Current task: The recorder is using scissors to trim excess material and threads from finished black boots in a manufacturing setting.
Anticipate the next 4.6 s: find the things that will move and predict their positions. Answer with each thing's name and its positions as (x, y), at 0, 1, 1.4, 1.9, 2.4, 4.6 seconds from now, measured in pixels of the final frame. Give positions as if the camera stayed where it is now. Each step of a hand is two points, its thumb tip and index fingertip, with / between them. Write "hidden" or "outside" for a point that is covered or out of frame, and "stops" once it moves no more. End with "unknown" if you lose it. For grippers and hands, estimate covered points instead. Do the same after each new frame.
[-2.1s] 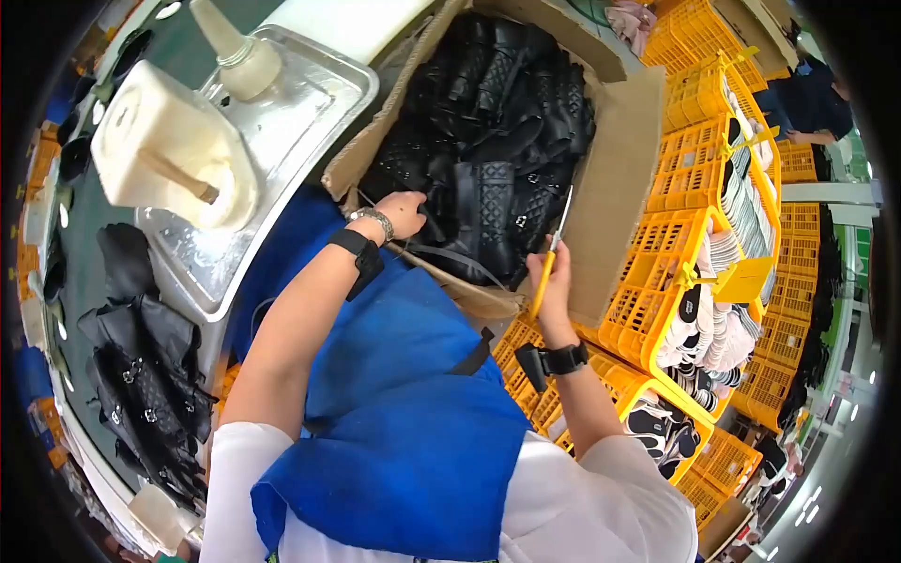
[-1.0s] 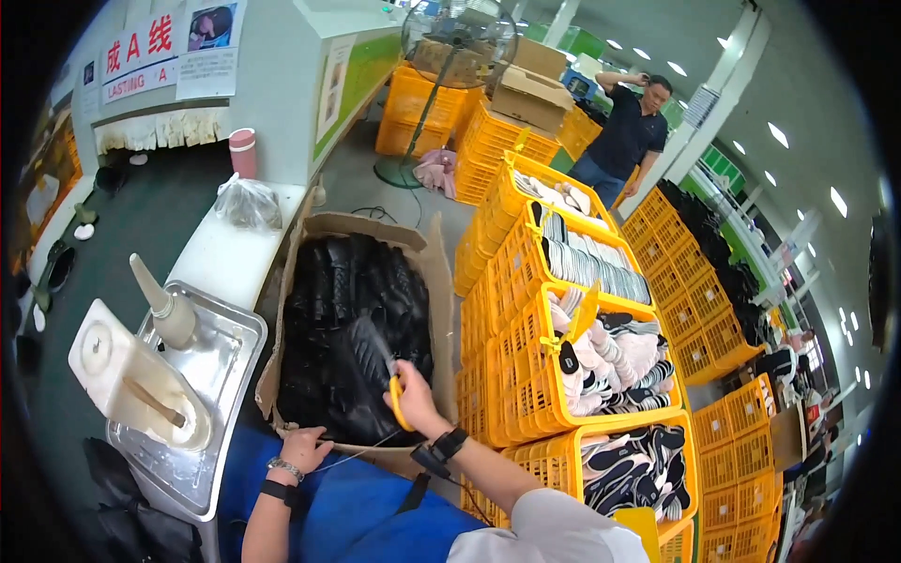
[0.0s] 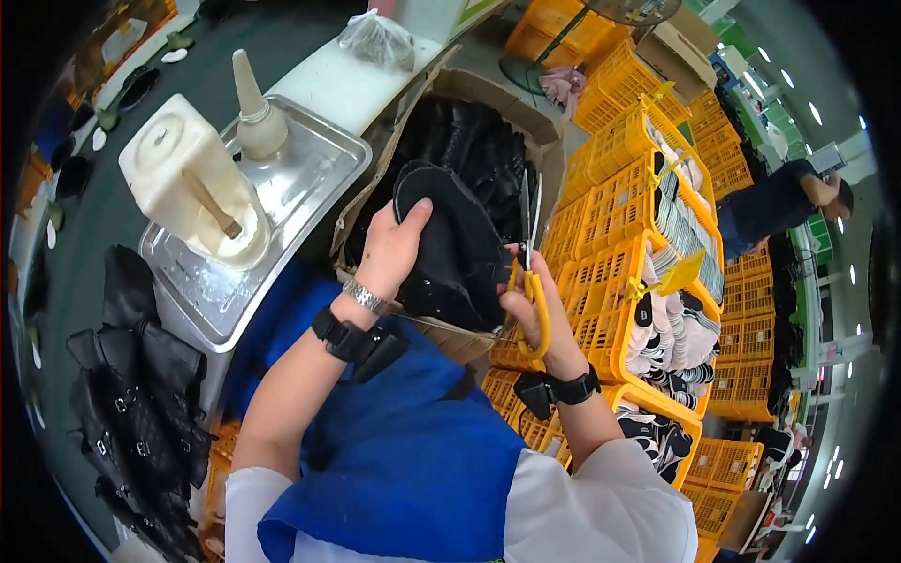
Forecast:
yellow-handled scissors: (528, 265) (534, 268) (533, 307) (524, 327) (508, 336) (480, 341)
black quilted boot upper: (450, 251) (454, 258) (331, 128) (373, 331) (376, 320) (380, 313)
thin metal wire: (458, 329) (433, 322) (435, 334) (439, 348) (442, 362) (427, 377)
left hand: (426, 203)/(427, 204) (439, 267)/(429, 236) (207, 136)/(221, 95) (368, 314)/(371, 285) (376, 309)/(382, 285) (374, 316)/(379, 290)
right hand: (497, 291)/(505, 251) (519, 266)/(516, 249) (508, 319)/(515, 294) (517, 340)/(511, 300) (506, 350)/(494, 314) (472, 366)/(459, 327)

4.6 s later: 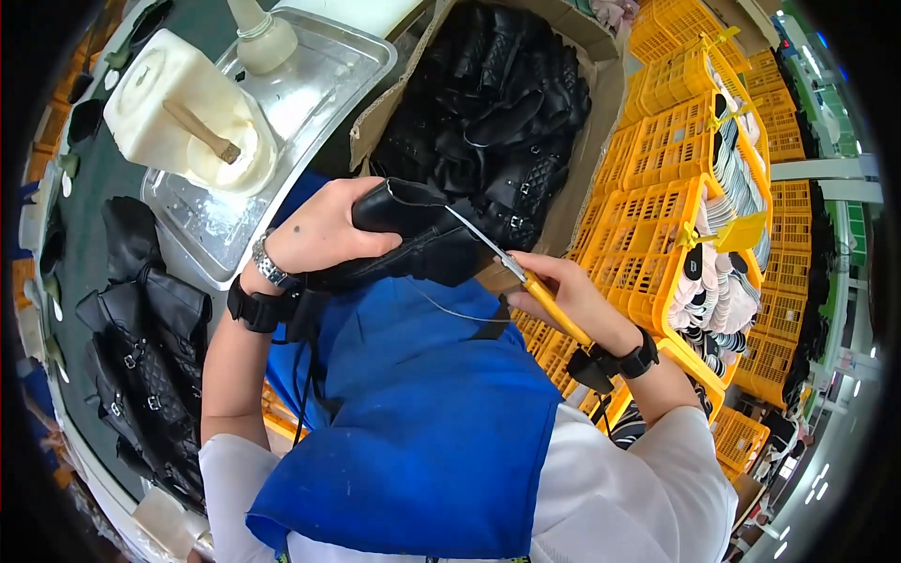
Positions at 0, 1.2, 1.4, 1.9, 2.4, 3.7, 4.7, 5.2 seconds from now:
yellow-handled scissors: (522, 274) (486, 188) (467, 179) (484, 177) (560, 207) (565, 204) (592, 193) (617, 259)
black quilted boot upper: (401, 239) (89, 483) (97, 517) (119, 457) (110, 449) stops
black quilted boot upper: (525, 190) (525, 190) (525, 190) (525, 190) (525, 190) (493, 182) (439, 178) (468, 201)
thin metal wire: (458, 312) (411, 183) (392, 175) (417, 174) hidden (452, 225) (448, 249) (448, 263)
right hand: (510, 304)/(499, 256) (480, 189)/(470, 176) (461, 180)/(452, 168) (473, 181)/(465, 167) (538, 210)/(541, 196) (537, 204)/(563, 185) (587, 194)/(568, 188) (586, 283)/(587, 235)

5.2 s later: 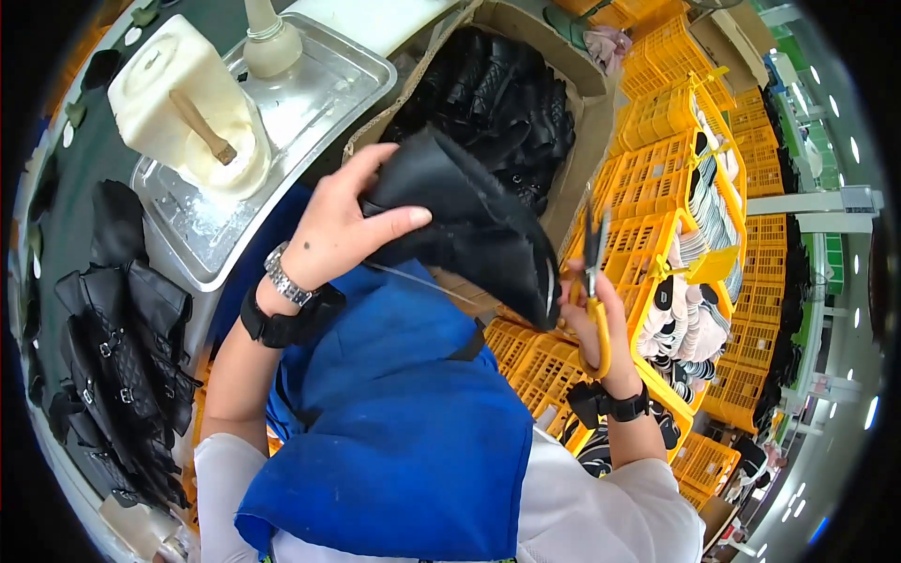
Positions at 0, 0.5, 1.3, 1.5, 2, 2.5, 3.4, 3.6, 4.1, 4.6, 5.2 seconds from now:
yellow-handled scissors: (591, 289) (691, 277) (508, 312) (495, 319) (496, 324) (495, 321) (503, 300) (513, 302) (505, 307) (525, 286) (512, 237)
black quilted boot upper: (458, 225) (218, 134) (379, 276) (380, 279) (381, 282) (383, 285) (396, 270) (393, 267) (392, 275) (392, 273) (73, 370)
left hand: (423, 213)/(403, 161) (102, 158)/(144, 95) (360, 257)/(344, 228) (365, 266)/(350, 233) (376, 269)/(354, 240) (378, 267)/(363, 236) (393, 254)/(378, 227) (388, 251)/(374, 223) (391, 263)/(378, 231) (384, 261)/(374, 226) unknown
right hand: (561, 309)/(565, 264) (687, 268)/(689, 254) (504, 337)/(489, 298) (497, 344)/(477, 307) (493, 350)/(471, 313) (481, 347)/(466, 316) (488, 326)/(479, 290) (498, 324)/(489, 288) (499, 334)/(485, 297) (506, 315)/(498, 282) (492, 247)/(491, 219)

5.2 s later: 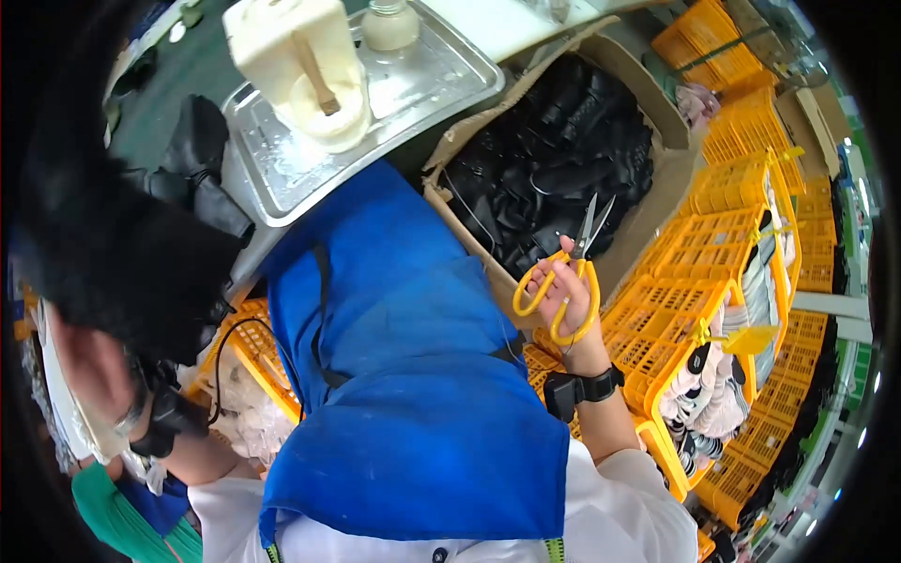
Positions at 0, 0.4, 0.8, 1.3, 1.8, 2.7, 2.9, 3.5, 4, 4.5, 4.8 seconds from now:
yellow-handled scissors: (576, 260) (672, 214) (683, 202) (638, 203) (798, 301) (682, 214) (698, 224) (625, 202) (627, 256) (606, 254) (590, 257)
black quilted boot upper: (113, 246) (55, 394) (106, 329) (96, 323) stops
thin metal wire: hidden hidden hidden (480, 218) (543, 248) (487, 275) (526, 216) (540, 236) (508, 284) hidden hidden
right hand: (556, 264)/(561, 239) (673, 202)/(667, 184) (686, 196)/(674, 172) (638, 190)/(626, 166) (815, 292)/(813, 261) (685, 203)/(679, 180) (700, 213)/(694, 188) (616, 189)/(613, 171) (622, 261)/(636, 241) (611, 257)/(614, 248) (599, 248)/(603, 251)

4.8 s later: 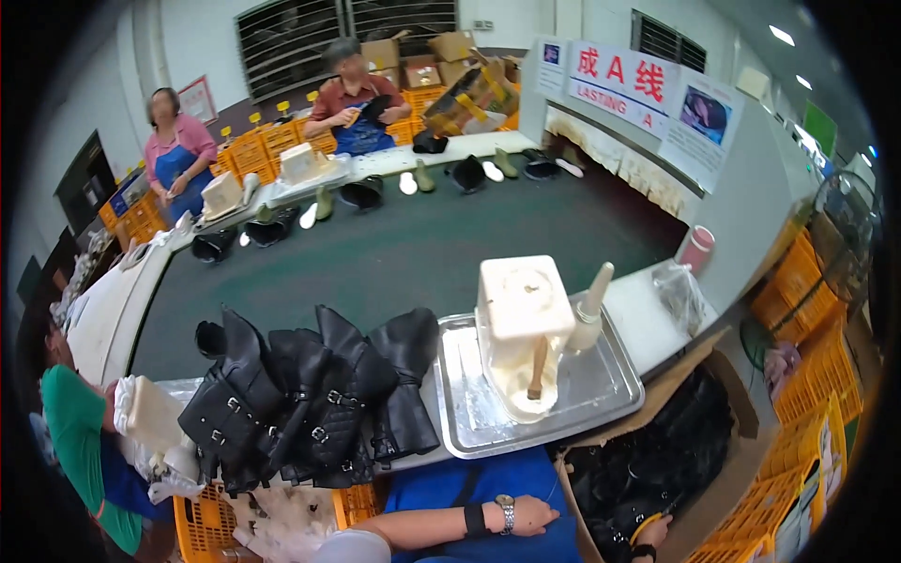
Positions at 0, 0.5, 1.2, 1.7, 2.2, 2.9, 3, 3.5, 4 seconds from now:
yellow-handled scissors: (652, 522) (654, 520) (711, 529) (652, 536) (699, 497) (707, 514) (704, 525) (679, 539) (672, 542)
black quilted boot upper: (633, 514) (633, 514) (633, 514) (642, 477) (632, 487) (606, 476) (596, 483) (572, 502) (572, 503)
left hand: (540, 532)/(553, 517) (540, 528)/(553, 514) (597, 500)/(597, 493) (631, 478)/(635, 471) (589, 506)/(616, 483) (608, 472)/(613, 443) (601, 467)/(609, 448) (577, 488)/(590, 475) (580, 494)/(596, 477)
right hand: (662, 516)/(664, 518) (664, 506)/(667, 512) (696, 519)/(713, 504) (638, 532)/(661, 518) (675, 505)/(690, 487) (687, 516)/(704, 498) (684, 532)/(704, 507) (670, 553)/(680, 524) (671, 554)/(675, 526)

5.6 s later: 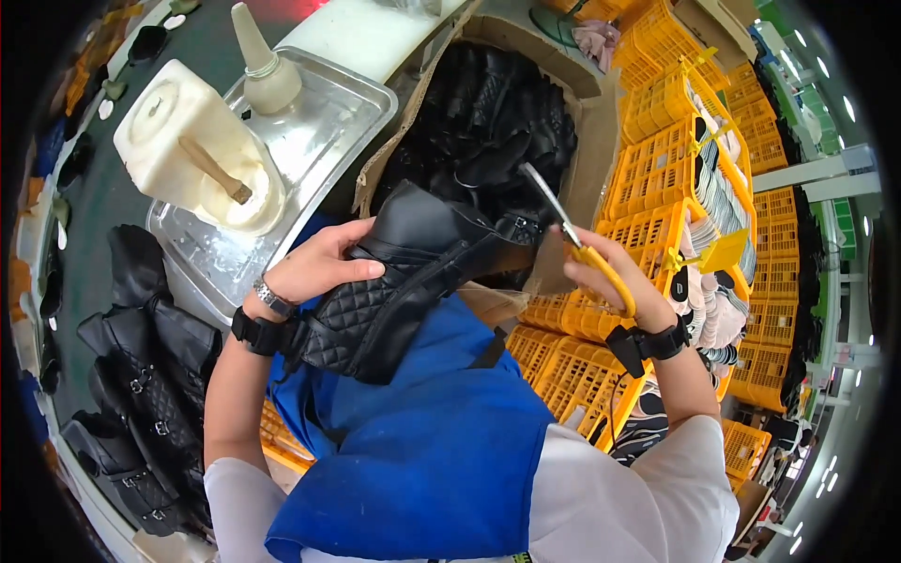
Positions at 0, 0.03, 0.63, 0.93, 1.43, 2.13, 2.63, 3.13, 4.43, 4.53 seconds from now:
yellow-handled scissors: (577, 245) (579, 236) (510, 208) (471, 199) (474, 190) (525, 205) (545, 218) (622, 230) (599, 144) (606, 163)
black quilted boot upper: (397, 281) (394, 279) (124, 440) hidden (154, 506) hidden hidden hidden hidden hidden
black quilted boot upper: (493, 163) (493, 163) (493, 163) (493, 163) (493, 163) (493, 163) (493, 163) (493, 163) (529, 131) (518, 193)
thin metal wire: hidden hidden (410, 241) (394, 226) (405, 218) (417, 238) (458, 245) (469, 293) (511, 271) (510, 299)
left hand: (384, 271)/(398, 232) (382, 270)/(396, 231) (119, 484)/(98, 457) unknown
right hand: (563, 274)/(553, 238) (563, 264)/(554, 227) (505, 213)/(494, 195) (468, 218)/(457, 201) (465, 200)/(457, 181) (509, 214)/(506, 198) (523, 217)/(541, 204) (598, 235)/(609, 220) (584, 162)/(586, 131) (586, 187)/(589, 153)

